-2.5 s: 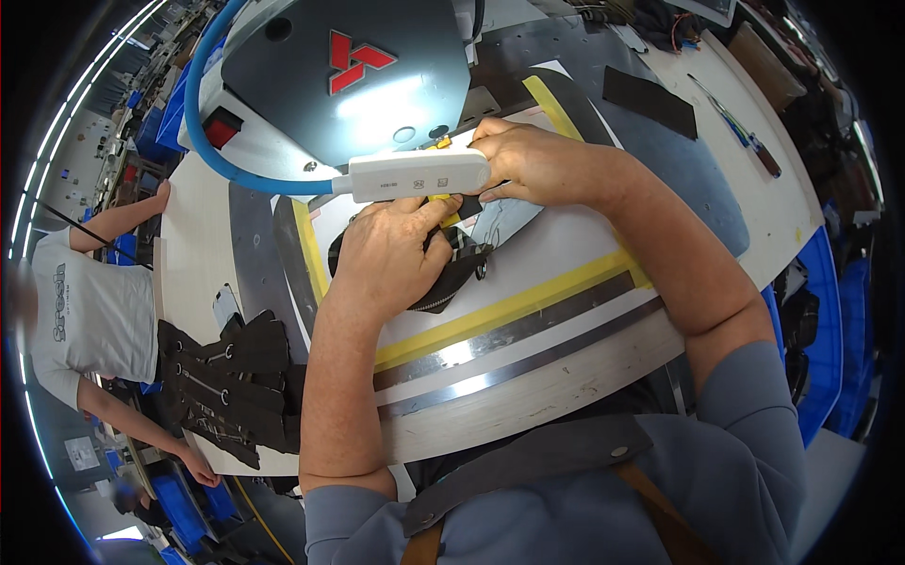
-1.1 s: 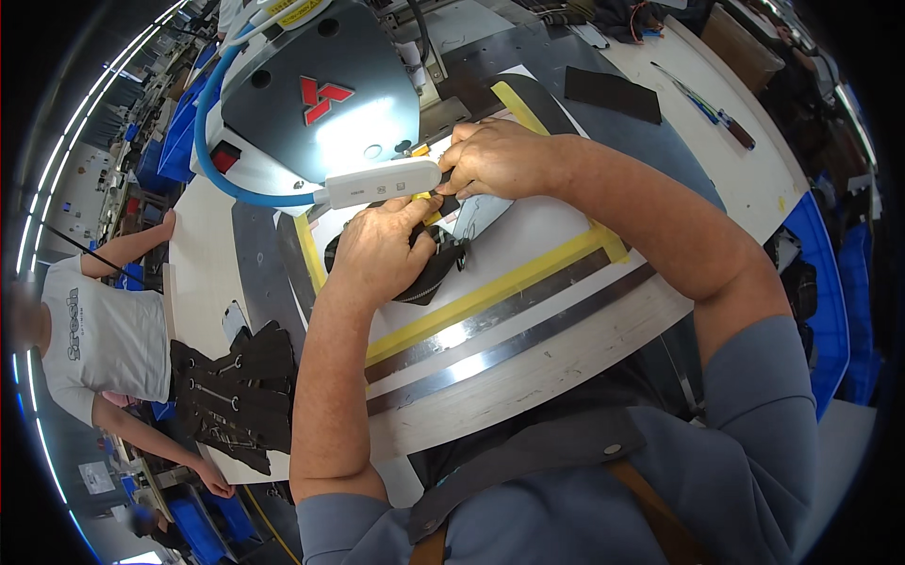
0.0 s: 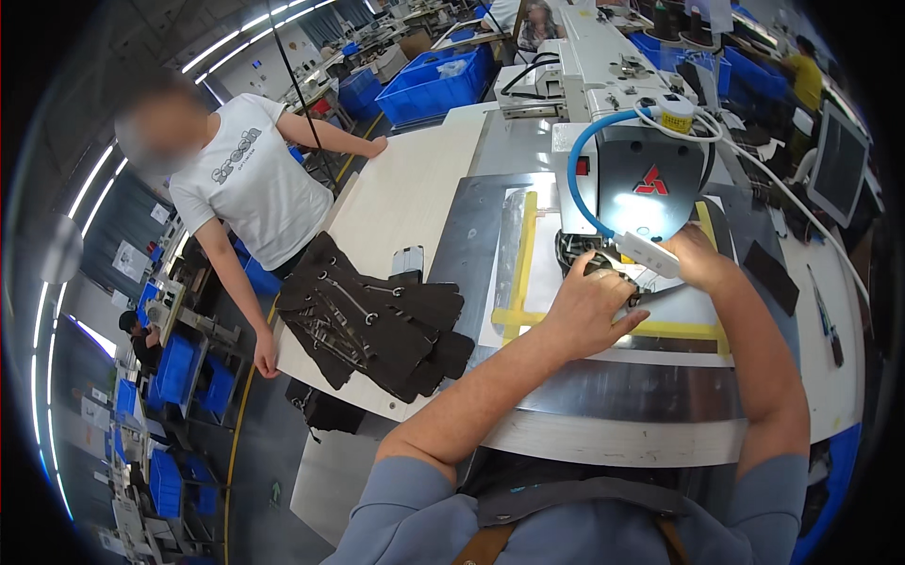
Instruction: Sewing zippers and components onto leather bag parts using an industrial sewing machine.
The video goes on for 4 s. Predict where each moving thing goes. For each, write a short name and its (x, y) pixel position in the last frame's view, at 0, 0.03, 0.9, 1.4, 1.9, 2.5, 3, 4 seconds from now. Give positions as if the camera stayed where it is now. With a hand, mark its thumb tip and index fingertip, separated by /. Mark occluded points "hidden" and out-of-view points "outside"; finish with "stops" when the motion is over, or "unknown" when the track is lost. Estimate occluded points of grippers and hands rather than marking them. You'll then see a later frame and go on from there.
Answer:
dark zippered bag loop with plaid and grey lining: (611, 274) (612, 273) (602, 302) (619, 393) (778, 427) hidden hidden hidden
dark zipper strip with metal ring pulls: (353, 294) (353, 294) (353, 294) (353, 294) (353, 294) (353, 294) (353, 294) (372, 283)
left hand: (642, 315)/(628, 294) (642, 315)/(628, 294) (621, 358)/(622, 345) (607, 487)/(595, 485) (634, 537)/(650, 532) (614, 421)/(614, 416) (516, 346)/(520, 336) (392, 270)/(389, 266)
right hand: (652, 257)/(643, 253) (653, 256)/(643, 251) (649, 305)/(640, 260) (633, 380)/(625, 351) (841, 409)/(845, 384) unknown

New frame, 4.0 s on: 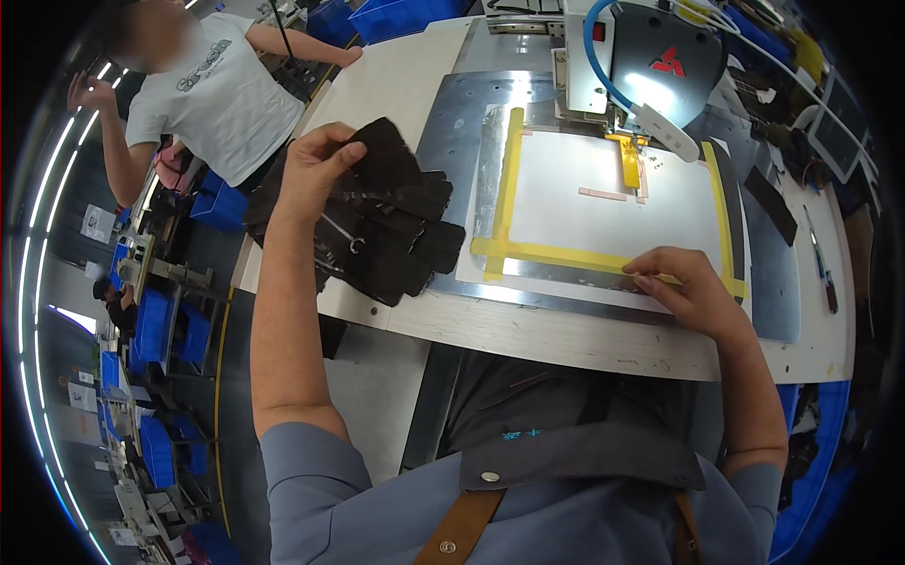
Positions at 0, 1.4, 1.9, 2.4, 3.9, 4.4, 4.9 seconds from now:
dark zipper strip with metal ring pulls: (346, 184) (479, 199) (466, 184) (463, 182) (475, 166) (480, 166) (483, 166)
left hand: (373, 150)/(369, 148) (492, 200)/(494, 147) (574, 184)/(562, 184) (576, 178)/(563, 177) (590, 165)/(588, 154) (593, 186)/(599, 174) (587, 186)/(599, 174)
right hand: (641, 282)/(630, 270) (595, 216)/(606, 234) (631, 162)/(640, 154) (676, 166)/(683, 166) (632, 197)/(631, 184) stops

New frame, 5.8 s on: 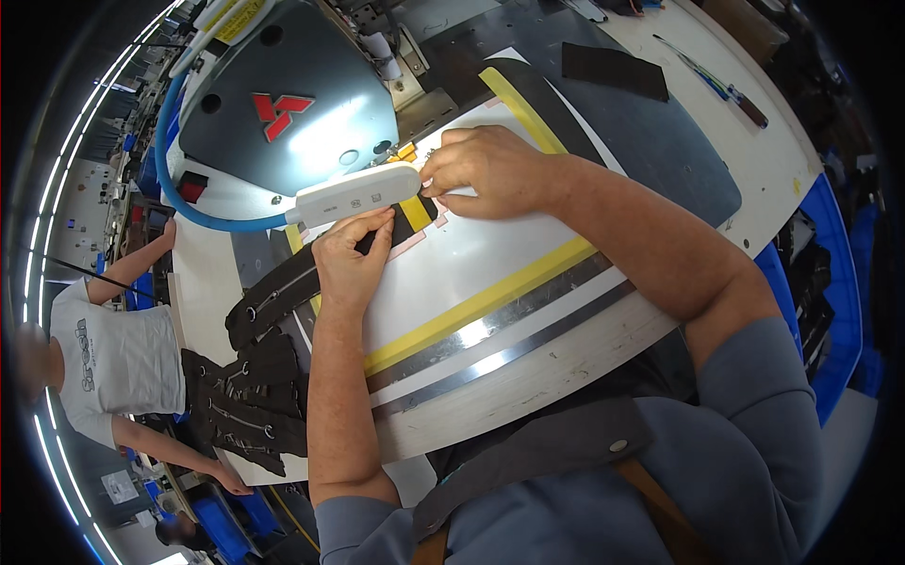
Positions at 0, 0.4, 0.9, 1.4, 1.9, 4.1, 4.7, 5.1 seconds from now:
dark rectangular panel with grey backing: (615, 69) (615, 69) (612, 67) (601, 73) (606, 73) (477, 163) stops
left hand: (386, 225)/(387, 213) (421, 173)/(392, 185) (363, 213)/(356, 215) (364, 260)/(355, 247) (374, 265)/(369, 258) (438, 251)/(428, 201) stops
right hand: (444, 196)/(436, 192) (446, 165)/(462, 165) (571, 80)/(570, 49) (611, 86)/(607, 77) (621, 93)/(603, 79) (456, 188)/(431, 186) (460, 177)/(432, 180) (457, 177)/(430, 179)

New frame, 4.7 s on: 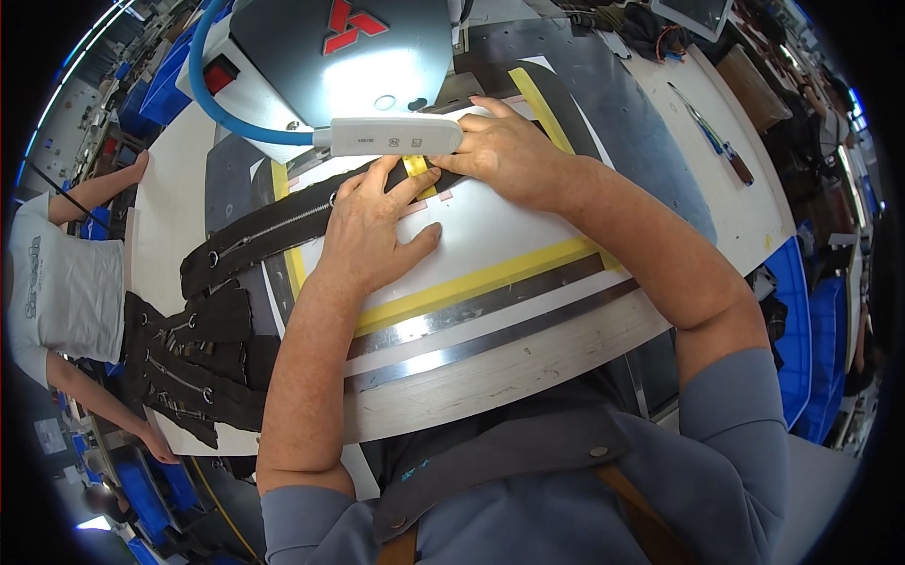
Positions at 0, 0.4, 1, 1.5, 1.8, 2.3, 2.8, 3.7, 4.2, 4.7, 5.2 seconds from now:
dark zipper strip with metal ring pulls: (300, 219) (296, 217) (286, 193) (271, 188) (257, 194) (287, 223) (77, 307) (283, 306) (263, 274) (279, 240) (288, 228)
dark rectangular panel with grey backing: (495, 150) (496, 146) (488, 120) (481, 107) (480, 108) (486, 149) (232, 140) (183, 279) (189, 265) (190, 252) (196, 243)
left hand: (424, 230)/(427, 175) (426, 228)/(429, 173) (425, 214)/(429, 170) (365, 167)/(352, 154) (344, 165)/(316, 141) (338, 212)/(305, 191) (42, 307)/(64, 224) (385, 235)/(362, 263) (356, 194)/(343, 209) (379, 168)/(365, 157) (381, 179)/(370, 153)
right hand: (465, 162)/(435, 159) (462, 162)/(433, 158) (445, 134)/(422, 129) (447, 121)/(420, 118) (454, 123)/(424, 114) (469, 170)/(439, 156) (437, 364)/(393, 276) (432, 192)/(445, 192) (449, 129)/(457, 123) (444, 196)/(432, 173) (440, 193)/(434, 176)

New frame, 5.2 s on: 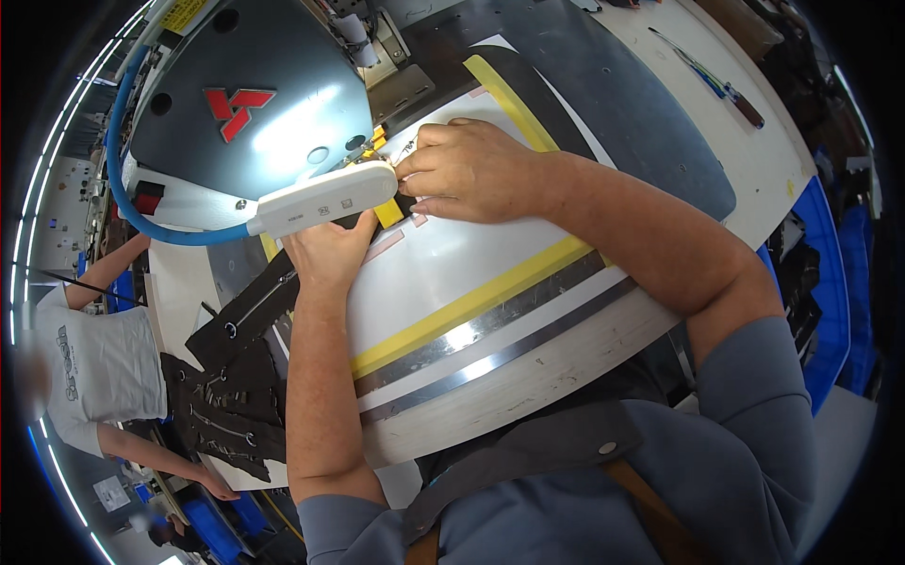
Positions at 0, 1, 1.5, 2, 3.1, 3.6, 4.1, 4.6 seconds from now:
dark zipper strip with metal ring pulls: (283, 280) (285, 273) (289, 273) (282, 278) (289, 249) (236, 252) (290, 305) (316, 264)
dark rectangular panel with grey backing: (202, 316) (201, 315) (204, 311) (204, 313) (198, 346) (294, 301) (448, 207) (472, 185)
left hand: (363, 206)/(345, 183) (379, 230)/(370, 204) (376, 223)/(373, 203) (359, 221)/(359, 206) (222, 308)/(217, 282) (206, 290)/(219, 256) (332, 358)/(253, 341) (432, 250)/(420, 244)
right hand: (421, 210)/(412, 193) (428, 200)/(411, 193) (426, 200)/(410, 190) (425, 198)/(410, 189) (431, 174)/(425, 168) (391, 515)/(350, 463) (441, 227)/(397, 212) (436, 167)/(422, 138)

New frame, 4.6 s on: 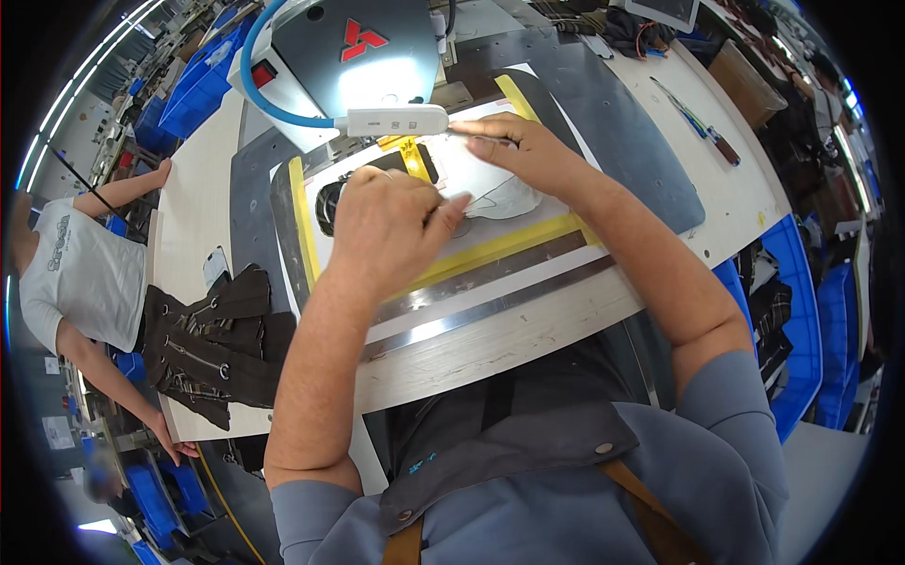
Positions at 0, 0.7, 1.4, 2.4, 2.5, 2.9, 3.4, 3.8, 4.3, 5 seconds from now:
dark zipper strip with metal ring pulls: (346, 201) (382, 217) (413, 227) (427, 230) (426, 230) (424, 230) (430, 231) (431, 227) (427, 222) (429, 185)
dark rectangular panel with grey backing: (488, 167) (475, 160) (465, 166) (460, 175) (460, 175) (458, 177) (457, 177) (458, 173) (454, 166) (461, 142)
left hand: (449, 205)/(437, 203) (420, 138)/(400, 141) (389, 177)/(397, 159) (402, 190)/(406, 165) (403, 189)/(407, 164) (403, 191)/(413, 165) (406, 196)/(414, 167) (410, 193)/(413, 154) (406, 186)/(410, 152) (410, 170)/(405, 166)
right hand: (464, 143)/(455, 125) (469, 182)/(453, 151) (456, 176)/(441, 151) (457, 184)/(443, 166) (458, 183)/(441, 166) (459, 181)/(437, 166) (460, 179)/(441, 166) (460, 176)/(442, 164) (455, 168)/(444, 158) (432, 141)/(435, 130)

